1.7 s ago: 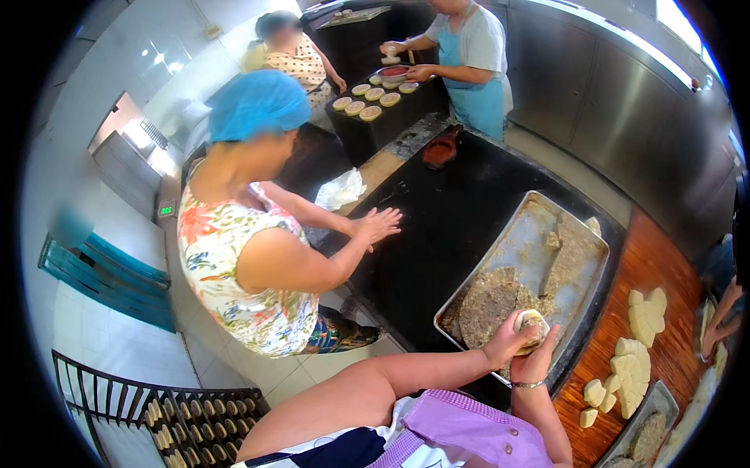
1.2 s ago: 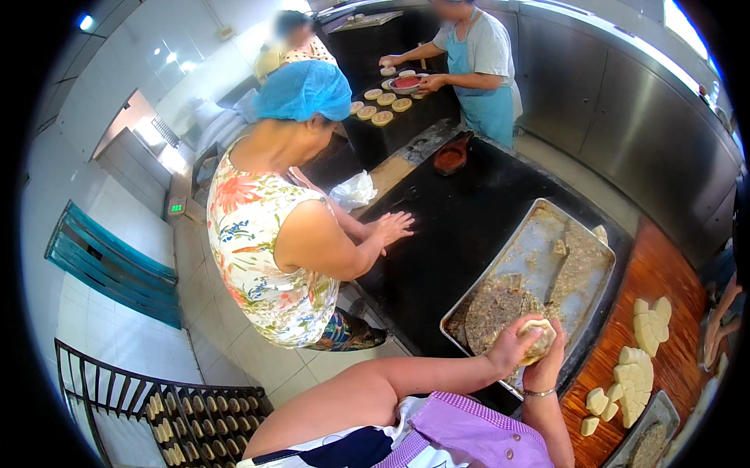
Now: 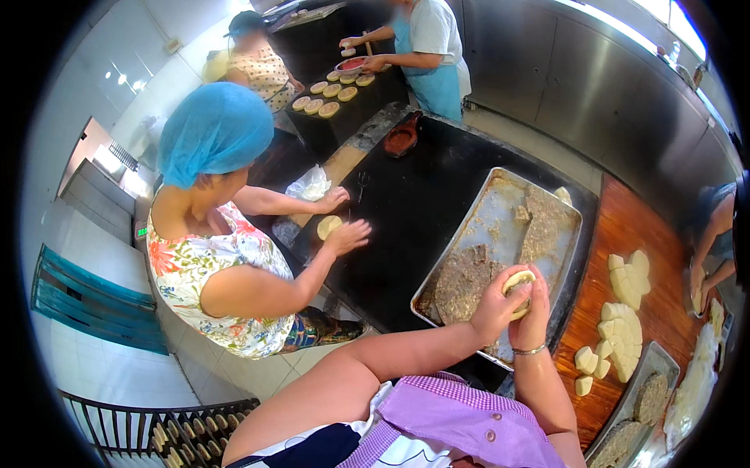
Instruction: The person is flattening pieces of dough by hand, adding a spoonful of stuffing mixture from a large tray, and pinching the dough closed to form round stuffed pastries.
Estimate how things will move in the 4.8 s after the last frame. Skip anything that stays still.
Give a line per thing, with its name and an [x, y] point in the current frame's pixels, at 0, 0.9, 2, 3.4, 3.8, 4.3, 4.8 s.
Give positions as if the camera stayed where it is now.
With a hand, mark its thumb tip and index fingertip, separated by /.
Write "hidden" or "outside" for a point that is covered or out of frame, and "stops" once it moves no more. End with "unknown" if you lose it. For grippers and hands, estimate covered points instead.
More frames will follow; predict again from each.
stuffed dough ball: [519, 291] [539, 270] [524, 293] [500, 322] [487, 321] [474, 315] [472, 305]
left hand: [523, 286]/[525, 271] [522, 263]/[529, 255] [521, 300]/[529, 274] [504, 325]/[511, 284] [493, 335]/[502, 309] [481, 317]/[487, 306] [455, 278]/[465, 282]
right hand: [538, 282]/[528, 268] [534, 271]/[538, 257] [531, 285]/[529, 277] [519, 297]/[492, 292] [514, 295]/[479, 290] [498, 297]/[476, 283] [497, 306]/[489, 296]

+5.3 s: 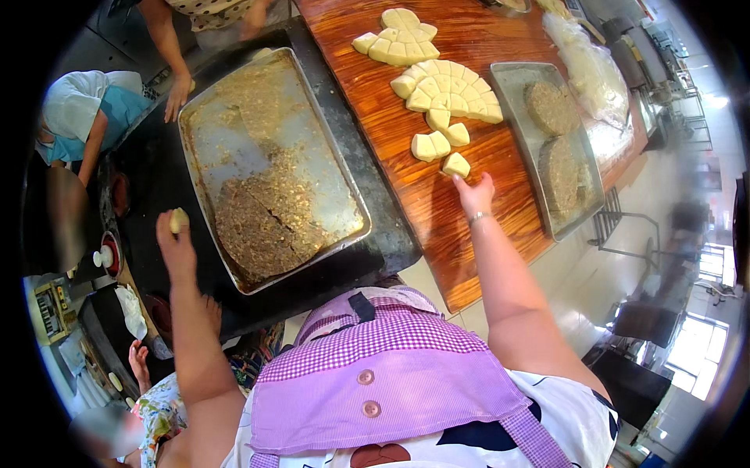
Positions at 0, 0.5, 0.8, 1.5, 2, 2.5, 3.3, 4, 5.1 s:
pale dough piece: [456, 166] [453, 227] [449, 227] [443, 231] [458, 232] [449, 229] [266, 288] [255, 300] [250, 297]
left hand: [180, 224]/[171, 215] [277, 259]/[276, 245] [298, 257]/[300, 243] [307, 261]/[310, 253] [315, 266]/[319, 254] [317, 272]/[319, 260] [230, 277]/[271, 256] [228, 294]/[258, 274] [229, 294]/[254, 274]
right hand: [452, 175]/[478, 171] [445, 232]/[458, 207] [439, 233]/[451, 212] [438, 210]/[457, 189] [413, 245]/[428, 212] [448, 231]/[464, 208] [340, 211]/[341, 204] [321, 220]/[325, 202] [346, 206]/[311, 199]

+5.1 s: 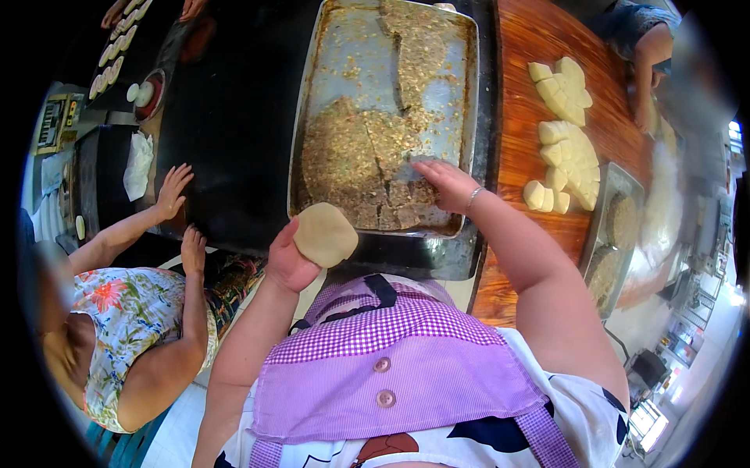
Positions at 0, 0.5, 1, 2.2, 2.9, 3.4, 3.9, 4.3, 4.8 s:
pale dough piece: [325, 235] [373, 207] [389, 221] [399, 192] [397, 191] [404, 184] [404, 179] [409, 184] [414, 196]
chunk of brown stuffing: [420, 192] [436, 180] [398, 214] [405, 195] [402, 195] [406, 190] [405, 179] [411, 186] [419, 196]
left hand: [292, 215]/[327, 207] [333, 174]/[380, 178] [384, 180]/[410, 177] [387, 173]/[400, 168] [406, 198]/[398, 169] [387, 179]/[401, 154] [381, 165]/[398, 145] [401, 175]/[414, 151] [380, 170]/[420, 169]
right hand: [441, 190]/[417, 164] [419, 199]/[431, 160] [386, 235]/[387, 187] [436, 178]/[403, 166] [422, 184]/[406, 164] [429, 184]/[423, 153] [429, 171]/[433, 150] [425, 177]/[419, 159] [448, 172]/[426, 157]

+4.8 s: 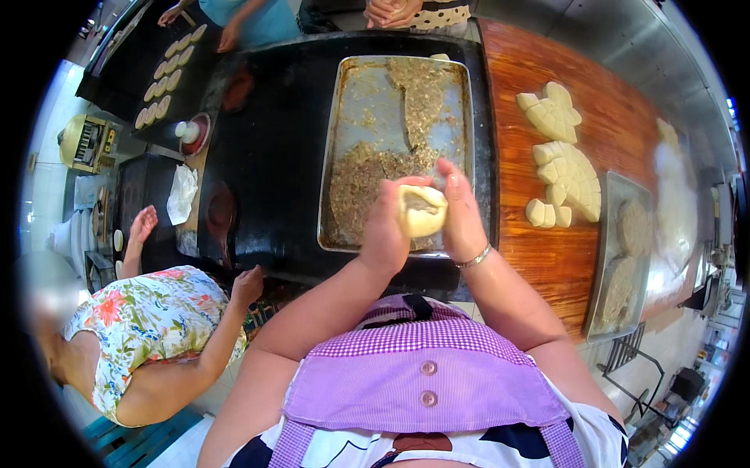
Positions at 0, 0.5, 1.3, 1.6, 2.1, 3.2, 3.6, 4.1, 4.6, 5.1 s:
pale dough piece: [421, 211] [412, 225] [402, 225] [411, 241] hidden [297, 184] [297, 184] [297, 184] [297, 184] hidden
pale dough piece: [534, 212] [534, 212] [534, 212] [534, 212] [534, 212] [533, 217] [530, 283] [516, 261] [518, 265] [520, 269]
left hand: [387, 183]/[420, 183] [431, 252]/[421, 196] [416, 234]/[407, 194] [408, 231]/[410, 226] [384, 247]/[378, 227] [354, 251]/[358, 236] [391, 262]/[399, 253] [415, 265]/[422, 259] [409, 264]/[413, 260] [402, 278]/[407, 274]
right hand: [442, 182]/[425, 174] [420, 201]/[400, 195] [413, 178]/[376, 192] [428, 182]/[376, 200] [376, 240]/[360, 226] [525, 225]/[524, 205] [519, 286]/[535, 269] [503, 269]/[517, 249] [488, 244]/[501, 221] [483, 255]/[500, 234]

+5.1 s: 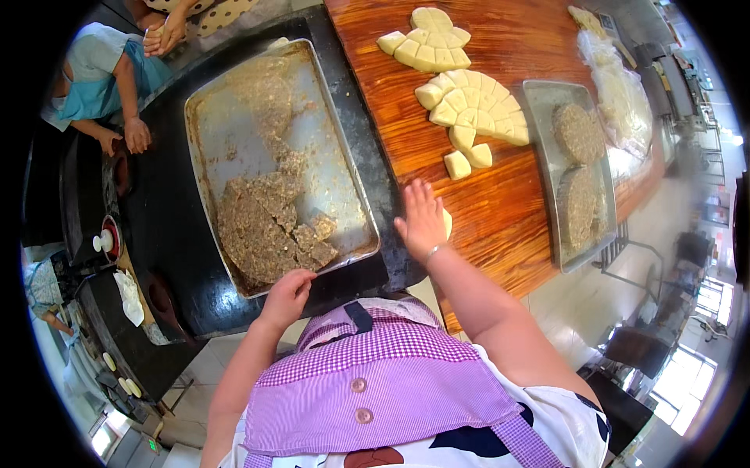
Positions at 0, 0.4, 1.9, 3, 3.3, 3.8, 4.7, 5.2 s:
pale dough piece: [442, 223] [427, 217] [283, 262] [279, 235] [279, 246] [269, 243] [272, 249] [251, 249]
chunk of brown stuffing: [322, 226] [322, 226] [292, 246] [287, 226] [283, 237] [277, 233] [279, 236] [257, 234]
left hand: [308, 282]/[312, 275] [317, 274]/[320, 266] [265, 238]/[291, 228] [258, 226]/[274, 207] [260, 232]/[274, 215] [269, 230]/[266, 208] [268, 235]/[258, 204] [223, 242]/[235, 203]
right hand: [397, 218]/[409, 187] [437, 222]/[462, 201] [314, 247]/[292, 235] [306, 198]/[287, 195] [279, 223]/[276, 204] [290, 208]/[281, 197] [284, 212]/[273, 198] [284, 207]/[269, 191]

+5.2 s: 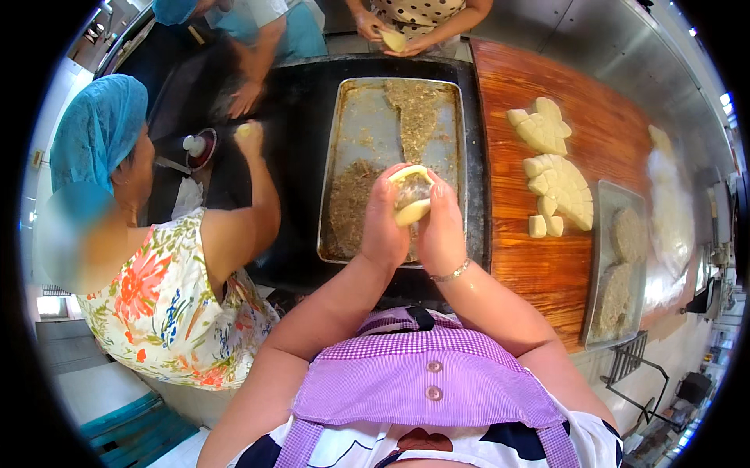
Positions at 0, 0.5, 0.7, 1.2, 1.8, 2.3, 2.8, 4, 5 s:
pale dough piece: [411, 194] [422, 199] [417, 203] [415, 211] [424, 241] [396, 239] [402, 254] [380, 230] [291, 161]
chunk of brown stuffing: [411, 191] [423, 193] [420, 199] [421, 205] hidden hidden hidden hidden hidden
left hand: [385, 180]/[401, 164] [390, 178]/[404, 165] [382, 186]/[408, 173] [386, 199]/[411, 185] [399, 234]/[413, 213] [411, 258]/[395, 200] [417, 265]/[415, 228] [367, 223]/[368, 197] [287, 164]/[279, 148]
right hand: [443, 182]/[429, 170] [431, 186]/[426, 171] [409, 197]/[419, 181] [408, 209]/[418, 192] [409, 245]/[413, 215] [416, 231]/[391, 213] [410, 220]/[382, 222] [385, 193]/[362, 193] [525, 245]/[533, 221]

